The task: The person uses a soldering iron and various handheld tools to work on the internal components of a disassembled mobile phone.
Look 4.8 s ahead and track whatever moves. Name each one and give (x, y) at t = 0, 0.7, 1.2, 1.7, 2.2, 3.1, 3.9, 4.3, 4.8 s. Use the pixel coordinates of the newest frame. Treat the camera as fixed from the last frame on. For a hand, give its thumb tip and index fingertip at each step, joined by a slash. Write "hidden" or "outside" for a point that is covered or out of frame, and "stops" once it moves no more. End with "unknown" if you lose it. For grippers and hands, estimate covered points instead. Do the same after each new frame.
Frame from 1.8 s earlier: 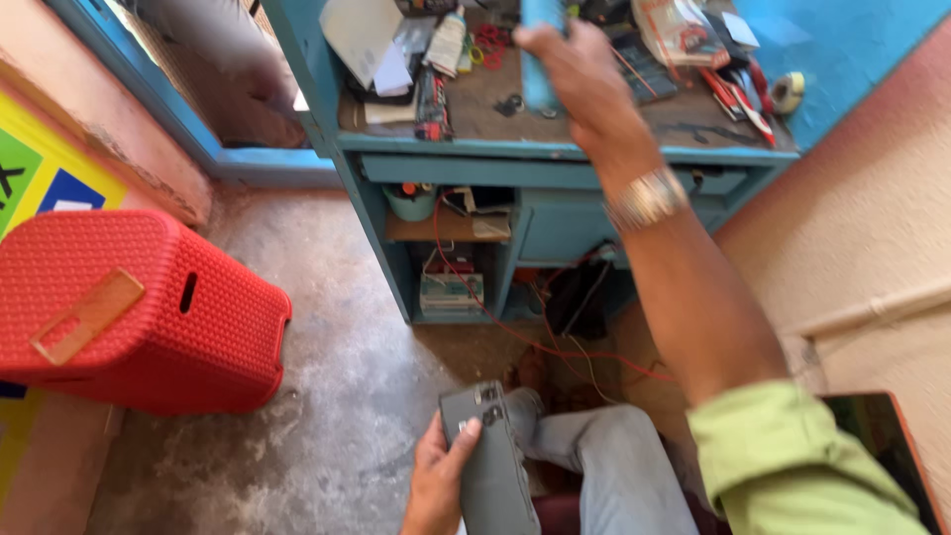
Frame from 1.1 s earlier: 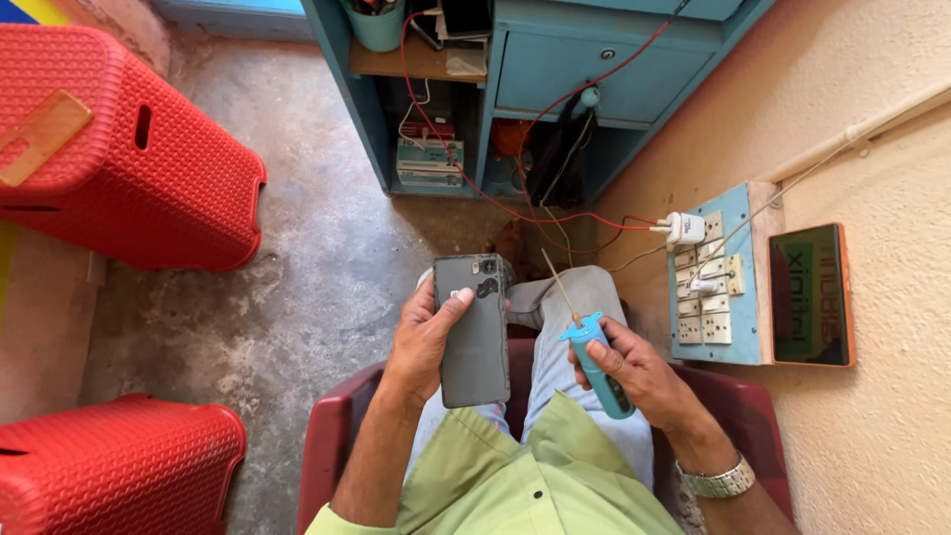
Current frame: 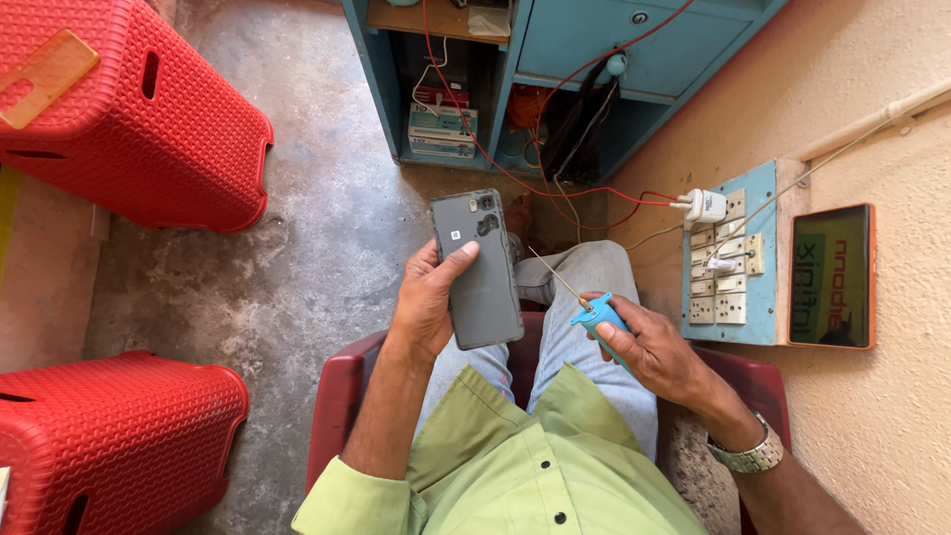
dark grey phone back cover: (477, 269) (463, 262) (481, 260) (482, 225) (472, 220) stops
blue electric tool with thin metal tip: (606, 330) (609, 350) (613, 344) (608, 345) (591, 348) (593, 347) (584, 349) (578, 350) (570, 350)
left hand: (471, 247)/(475, 236) (454, 252)/(482, 219) (455, 232)/(495, 216) (428, 196)/(496, 172) (412, 198)/(477, 168) (405, 199)/(469, 167) (401, 203)/(458, 167) stops
right hand: (601, 327)/(584, 301) (602, 322)/(569, 307) (604, 319)/(583, 324) (595, 355)/(598, 318) (576, 357)/(583, 318) (579, 350)/(592, 310) (571, 356)/(587, 316) (564, 357)/(580, 317) (557, 359)/(575, 317)

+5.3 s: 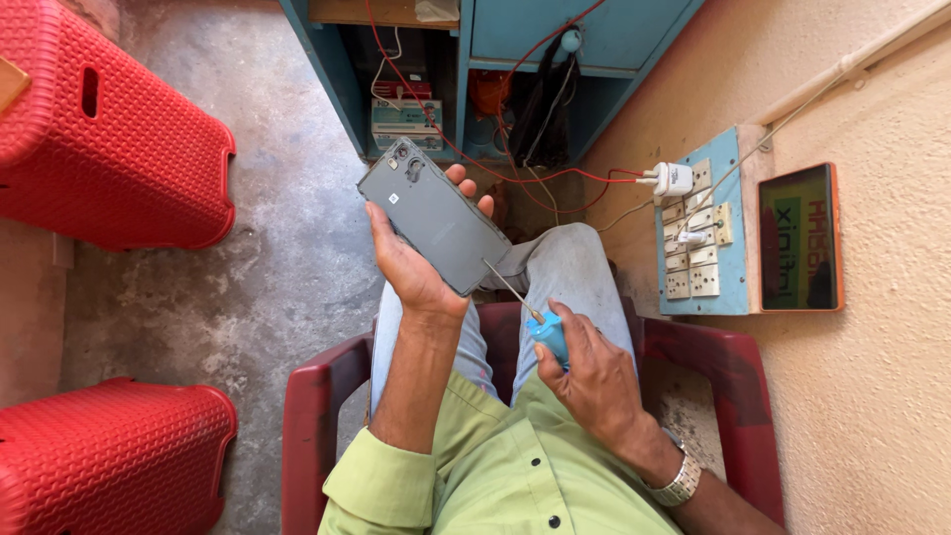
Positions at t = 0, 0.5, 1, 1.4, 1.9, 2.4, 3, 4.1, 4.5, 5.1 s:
dark grey phone back cover: (434, 217) (431, 215) (478, 258) (466, 275) (448, 232) (415, 209) (405, 211) (381, 224) (376, 226) (366, 228)
blue electric tool with thin metal tip: (551, 337) (542, 343) (550, 329) (544, 329) (528, 334) (539, 351) (545, 347) (532, 357) stops
left hand: (366, 208)/(420, 163) (361, 207)/(413, 160) (416, 241)/(483, 198) (434, 270)/(479, 204) (388, 228)/(452, 175) (360, 227)/(431, 171) (352, 231)/(425, 178) (336, 251)/(396, 179) (337, 254)/(396, 183) (327, 258)/(381, 182)
right hand: (540, 346)/(555, 302) (530, 353)/(546, 307) (534, 334)/(555, 291) (528, 339)/(556, 287) (516, 342)/(528, 296) (526, 360)/(539, 310) (533, 353)/(551, 304) (519, 369)/(535, 312) (518, 374)/(533, 316) (513, 376)/(530, 316)

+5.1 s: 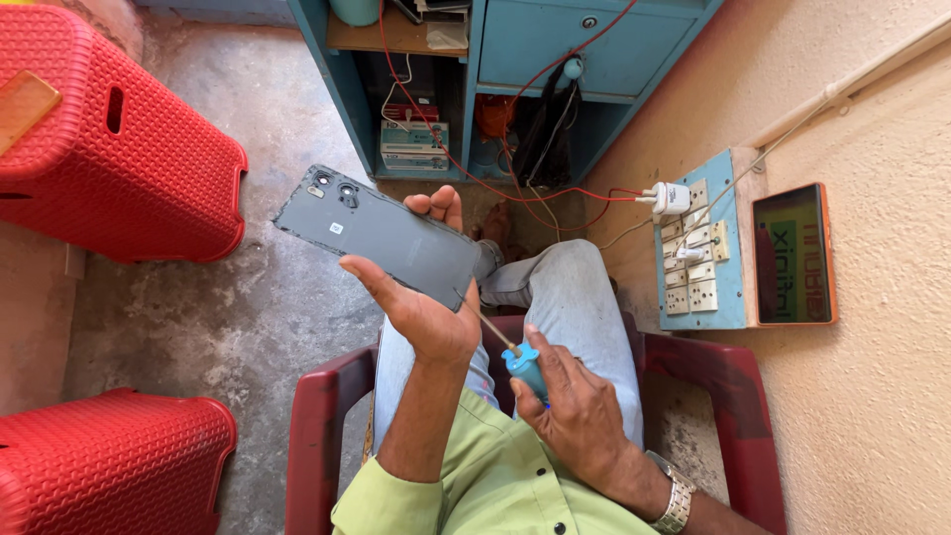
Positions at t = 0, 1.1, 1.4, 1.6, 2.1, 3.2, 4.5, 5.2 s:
dark grey phone back cover: (377, 238) (370, 239) (365, 240) (382, 233) (442, 284) (485, 312) (473, 314) (430, 397)
blue electric tool with thin metal tip: (528, 370) (530, 381) (537, 374) (545, 380) (591, 354) (585, 351) (593, 349) (600, 318)
left hand: (340, 265)/(392, 195) (336, 269)/(387, 192) (334, 271)/(378, 193) (337, 264)/(395, 190) (454, 293)/(420, 243) (474, 350)/(467, 349) (465, 348)/(457, 352) (425, 421)/(417, 369)
right hand: (515, 384)/(531, 326) (517, 393)/(532, 334) (524, 386)/(538, 328) (532, 386)/(547, 329) (578, 367)/(568, 325) (565, 362)/(547, 350) (552, 354)/(552, 361) (616, 290)/(581, 260)

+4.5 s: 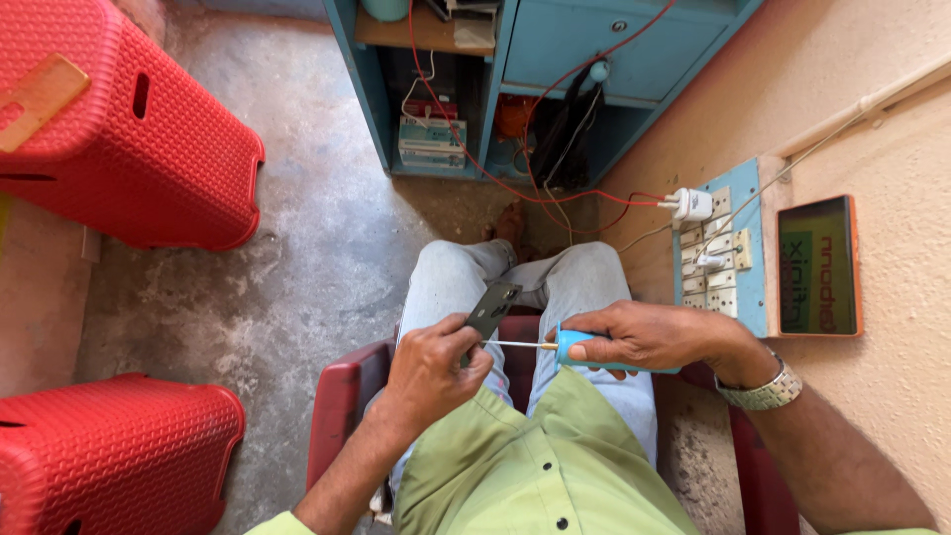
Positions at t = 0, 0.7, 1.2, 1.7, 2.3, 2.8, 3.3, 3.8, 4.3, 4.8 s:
dark grey phone back cover: (489, 312) (440, 392) (444, 378) stops
blue electric tool with thin metal tip: (609, 352) (617, 321) (535, 334) (488, 329) (479, 350) (489, 407) (500, 431) (499, 441) (498, 450) (496, 457)
orange utility knife: hidden hidden hidden outside (749, 50) (752, 297) (630, 451) (574, 317) (545, 310) (571, 282)
left hand: (479, 346)/(471, 350) (433, 416)/(426, 365) (527, 248)/(546, 252) (487, 283)/(503, 285) (483, 297)/(495, 290) (500, 323)/(517, 314) (505, 340)/(525, 345) (509, 349)/(525, 332) (512, 355)/(529, 337) (510, 365)/(528, 347)
right hand: (567, 355)/(566, 362) (635, 293)/(599, 261) (525, 325)/(536, 296) outside outside (846, 239)/(846, 246) (602, 404)/(580, 386) (577, 342)/(565, 299) (575, 322)/(547, 287) (592, 298)/(579, 263)

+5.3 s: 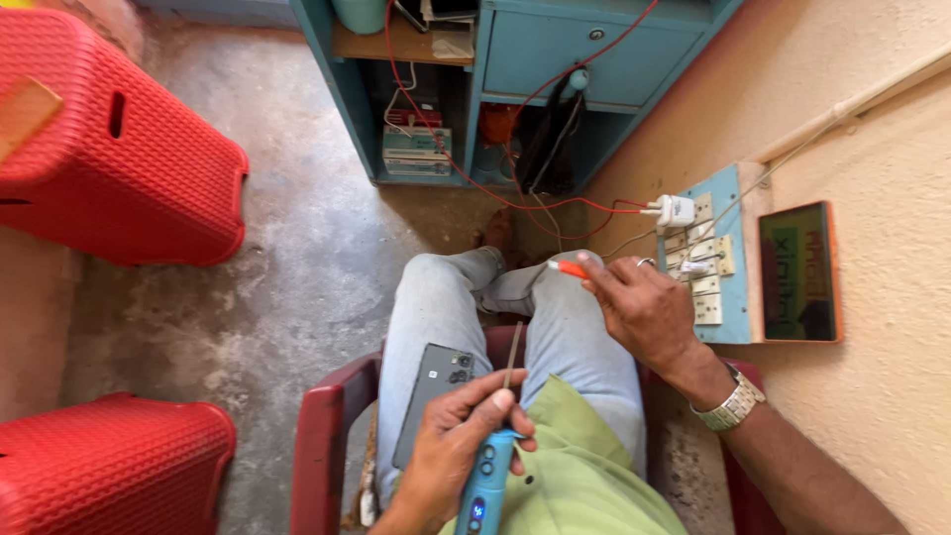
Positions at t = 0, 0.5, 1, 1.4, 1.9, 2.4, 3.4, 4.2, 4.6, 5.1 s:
dark grey phone back cover: (431, 401) (431, 401) (431, 401) (431, 401) (431, 401) (447, 402) (469, 403) (474, 318) (435, 294) (414, 274)
blue electric tool with thin metal tip: (486, 484) (495, 481) (496, 481) (509, 467) (484, 401) (455, 390) (580, 381) (566, 369) (594, 335) (579, 374)
orange utility knife: (575, 270) (555, 321) (610, 253) (622, 258) outside hidden hidden hidden hidden hidden
left hand: (504, 398)/(524, 379) (511, 385)/(540, 385) (510, 387)/(540, 384) (529, 395)/(555, 394) (482, 349)/(506, 338) (430, 312)/(450, 310) (465, 392)/(459, 372) (477, 330)/(469, 300) (451, 309)/(455, 263) (435, 298)/(420, 228)
right hand: (584, 285)/(578, 252) (539, 342)/(525, 352) (583, 267)/(575, 284) (581, 277)/(569, 286) (635, 25)/(644, 42) outside (567, 362)/(556, 350) (544, 355)/(535, 325) (578, 329)/(568, 293) (563, 383)/(566, 351)

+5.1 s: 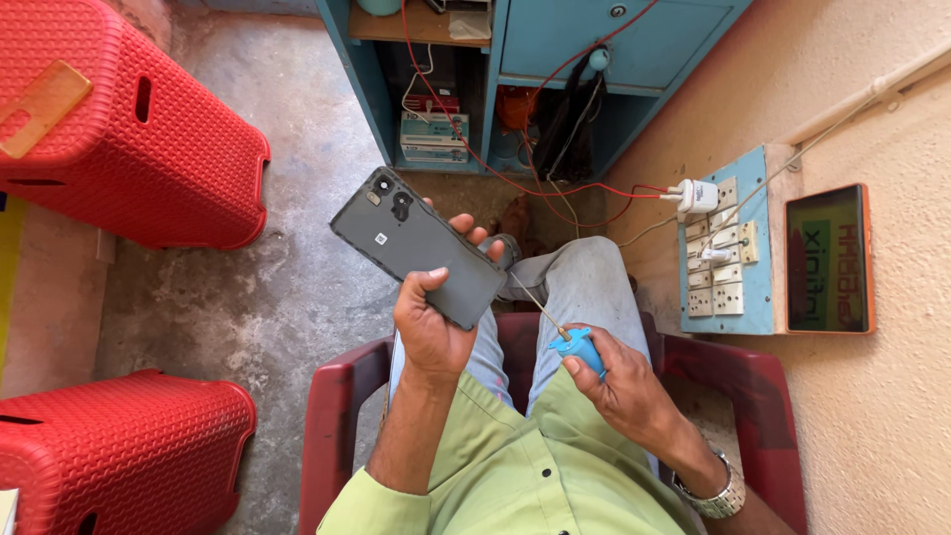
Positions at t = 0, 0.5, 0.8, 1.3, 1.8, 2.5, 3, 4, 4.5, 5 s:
dark grey phone back cover: (419, 247) (415, 248) (411, 251) (405, 255) (401, 258) (398, 259) (374, 268) (361, 275) stops
blue electric tool with thin metal tip: (582, 352) (579, 349) (570, 354) (569, 356) (569, 358) (554, 365) (543, 376) (530, 380) (531, 381) (534, 391)
left hand: (441, 274)/(426, 206) (432, 271)/(430, 201) (427, 272)/(423, 204) (420, 273)/(414, 205) (416, 275)/(412, 205) (411, 278)/(403, 206) (402, 282)/(364, 208) (383, 278)/(337, 217) stops
right hand: (567, 361)/(570, 331) (563, 364)/(574, 320) (558, 367)/(572, 322) (554, 371)/(570, 324) (554, 369)/(571, 321) (539, 379)/(555, 327) (526, 395)/(541, 339) (516, 397)/(531, 338) (515, 400)/(527, 341) (518, 406)/(528, 349)

